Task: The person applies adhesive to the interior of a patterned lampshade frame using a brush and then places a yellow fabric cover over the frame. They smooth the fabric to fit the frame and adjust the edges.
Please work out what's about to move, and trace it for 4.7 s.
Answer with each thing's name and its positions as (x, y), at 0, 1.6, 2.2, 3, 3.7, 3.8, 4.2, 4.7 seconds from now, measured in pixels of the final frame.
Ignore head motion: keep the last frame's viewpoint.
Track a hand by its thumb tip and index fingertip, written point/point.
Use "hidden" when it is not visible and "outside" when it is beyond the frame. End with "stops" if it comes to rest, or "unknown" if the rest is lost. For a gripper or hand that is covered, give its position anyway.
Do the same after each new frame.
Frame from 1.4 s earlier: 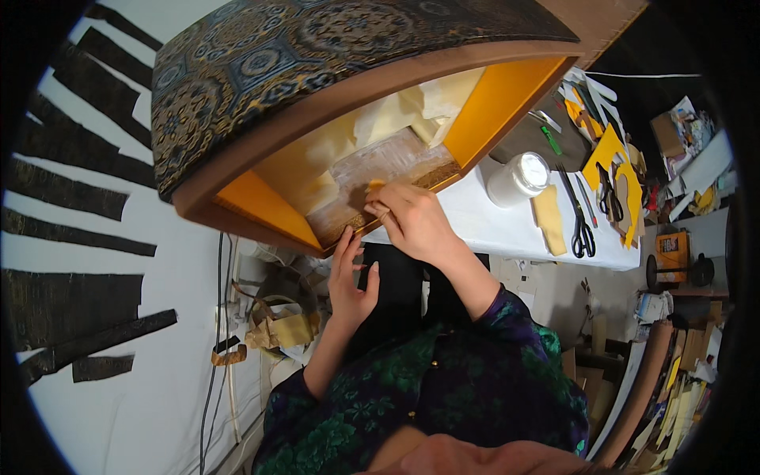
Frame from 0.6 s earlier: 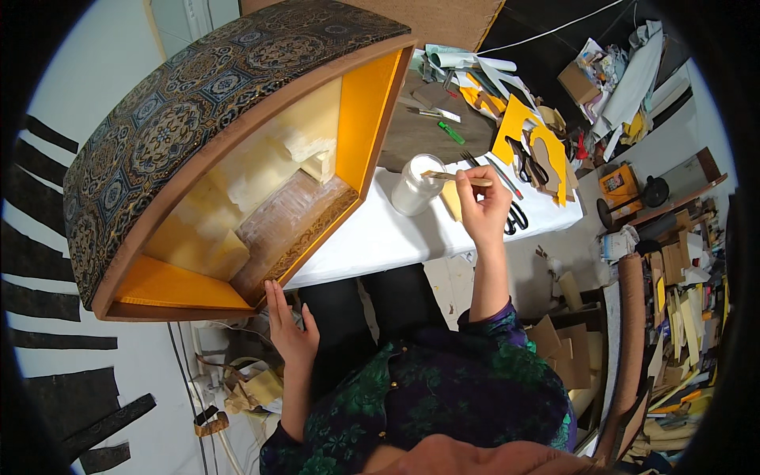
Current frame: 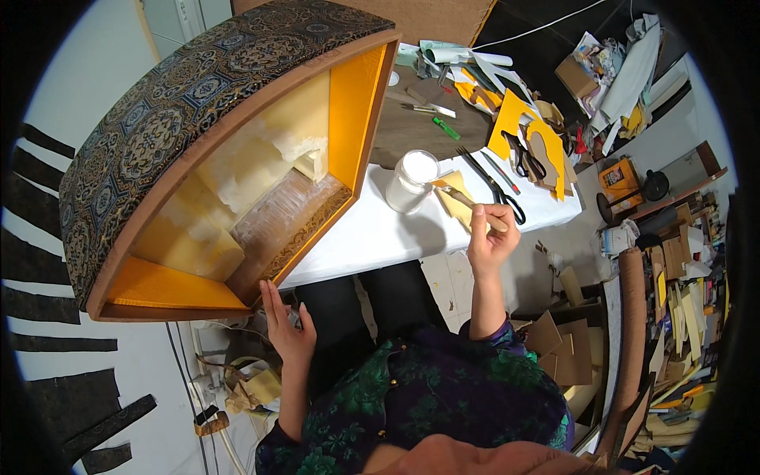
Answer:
wooden-handled glue brush: (468, 203) (285, 262) (306, 226) (292, 240) (279, 269) (283, 240) (336, 208) (316, 192)
right hand: (476, 204)/(480, 211) (277, 253)/(288, 253) (301, 221)/(313, 224) (282, 242)/(293, 240) (271, 266)/(282, 265) (286, 245)/(296, 245) (333, 201)/(344, 207) (314, 190)/(326, 192)

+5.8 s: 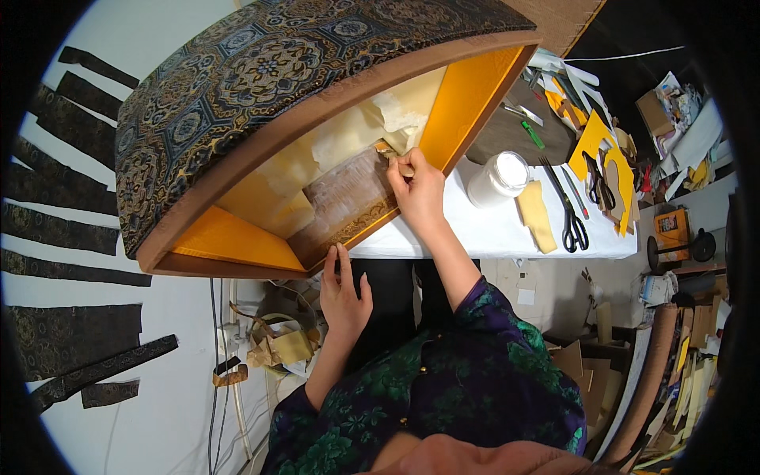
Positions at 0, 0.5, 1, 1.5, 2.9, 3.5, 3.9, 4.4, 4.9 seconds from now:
wooden-handled glue brush: (395, 159) (393, 159) (361, 176) (319, 199) (318, 199) (343, 189) (338, 185) (333, 194) (361, 177)
right hand: (391, 158)/(404, 166) (388, 160)/(398, 166) (360, 181)/(365, 177) (326, 214)/(326, 208) (323, 196)/(330, 192) (341, 197)/(349, 194) (341, 188)/(348, 187) (345, 188)/(351, 187) (370, 174)/(374, 174)

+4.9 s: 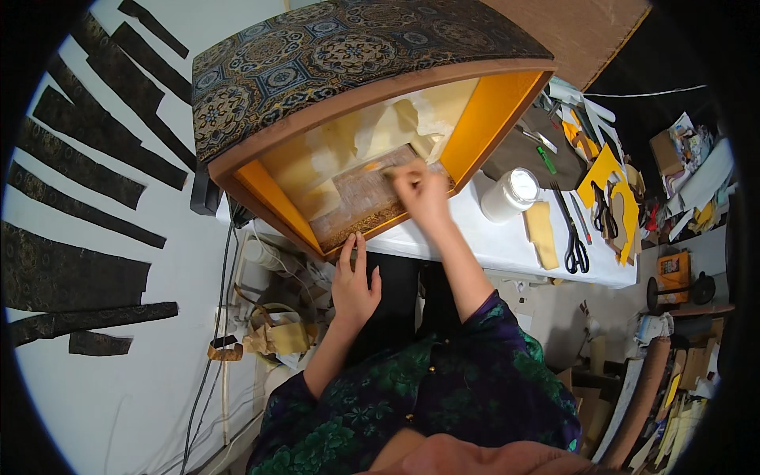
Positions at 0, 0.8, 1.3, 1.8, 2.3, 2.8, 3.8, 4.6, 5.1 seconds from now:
wooden-handled glue brush: (392, 172) (425, 174) (394, 203) (419, 210) (587, 214) (515, 108) stops
white glue jar: (509, 195) (509, 195) (509, 195) (509, 195) (509, 195) (509, 195) (508, 134) (467, 74) (467, 74)
left hand: (376, 268)/(362, 234) (375, 267)/(361, 234) (376, 267)/(363, 235) (379, 267)/(362, 233) (365, 267)/(360, 260) (365, 263)/(365, 282) (267, 274)/(281, 286) (267, 237)/(265, 216) (500, 311)/(511, 288)
right hand: (399, 173)/(402, 174) (421, 182)/(425, 183) (395, 213)/(401, 213) (431, 211)/(436, 216) (600, 218)/(595, 219) (522, 111)/(518, 109) (489, 149)/(509, 123) (510, 100)/(508, 103) (551, 304)/(548, 298)

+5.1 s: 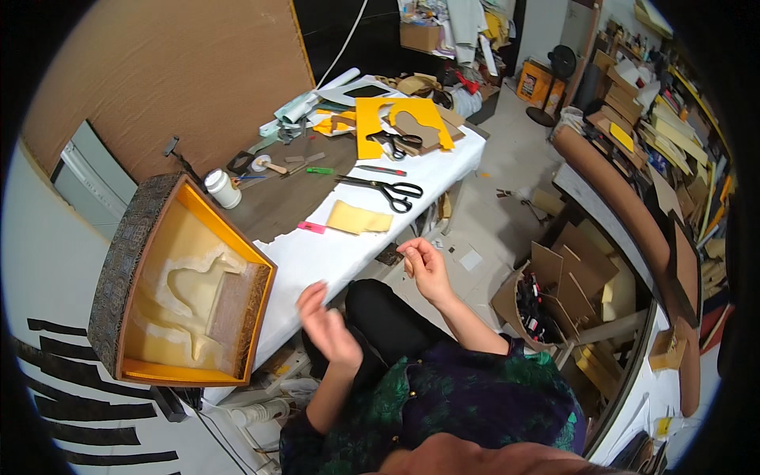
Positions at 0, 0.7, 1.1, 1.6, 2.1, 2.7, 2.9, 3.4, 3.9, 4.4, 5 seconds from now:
yellow sheet with cut-outs: (399, 119) (399, 119) (399, 123) (418, 76) (359, 112) (364, 102) stops
left hand: (333, 312)/(322, 293) (405, 184)/(410, 168) (364, 159)/(354, 159) (371, 115)/(378, 120) (327, 152)/(329, 150) (424, 149)/(417, 137) (455, 139)/(450, 132) (475, 137)/(474, 139) (474, 148)/(472, 149) (488, 146)/(486, 148) (495, 138)/(496, 155)
right hand: (404, 251)/(398, 250) (411, 205)/(397, 198) (441, 192)/(442, 199) (474, 193)/(473, 199) (504, 205)/(499, 198) (550, 183)/(552, 195) (560, 187)/(560, 184) (549, 166)/(552, 170) (538, 164)/(540, 168) (542, 171)/(546, 175) (557, 181)/(555, 173)

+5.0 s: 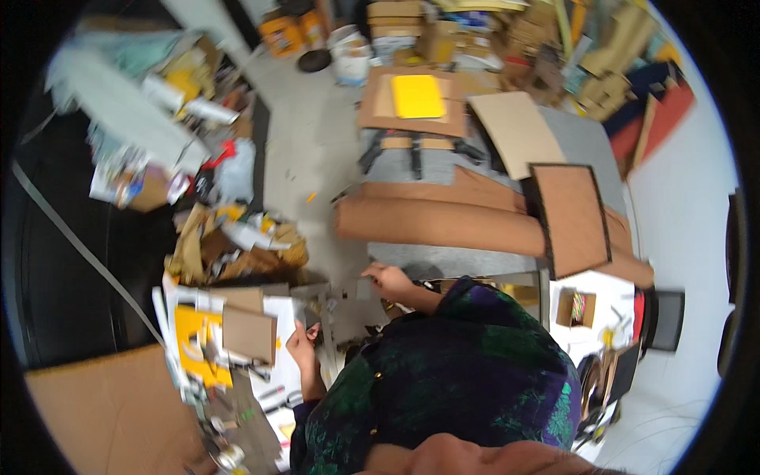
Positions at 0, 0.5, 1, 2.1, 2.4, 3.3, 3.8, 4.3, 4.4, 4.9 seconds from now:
roll of yellow fabric: hidden hidden hidden hidden (576, 11) (576, 11) (576, 11) (576, 24) (579, 27) (583, 16)
left hand: (296, 322)/(311, 336) (309, 265)/(315, 275) (282, 152)/(298, 159) (338, 38)/(341, 41) (377, 7)/(373, 14) (491, 6)/(494, 9) (512, 1)/(513, 3) (519, 15)/(518, 18) (522, 16)/(521, 19) (538, 18)/(538, 21)
right hand: (373, 286)/(365, 276) (403, 216)/(407, 220) (292, 152)/(291, 141) (352, 22)/(353, 21) (407, 25)/(408, 28) (539, 31)/(540, 32) (566, 27)/(568, 30) (575, 25)/(584, 27) (574, 25)/(582, 27) (583, 15)/(590, 16)

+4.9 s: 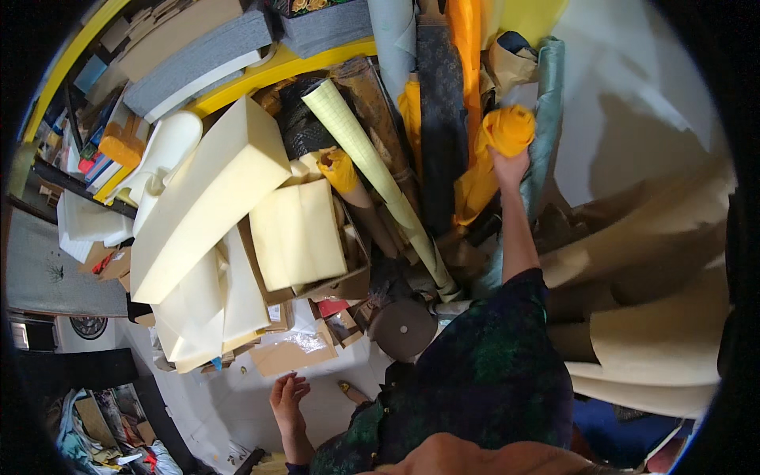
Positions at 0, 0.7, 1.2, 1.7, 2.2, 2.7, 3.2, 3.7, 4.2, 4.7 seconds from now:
roll of yellow fabric: (489, 164) (140, 454) outside outside outside outside outside hidden hidden hidden
left hand: (289, 376)/(294, 372) (203, 423)/(190, 410) outside/(150, 474) outside outside/(146, 474) outside outside outside outside outside
right hand: (493, 142)/(516, 129) (95, 455)/(65, 403) (134, 471)/(140, 471) (129, 458)/(137, 463) (99, 457)/(100, 457) (114, 471)/(117, 472) outside unknown

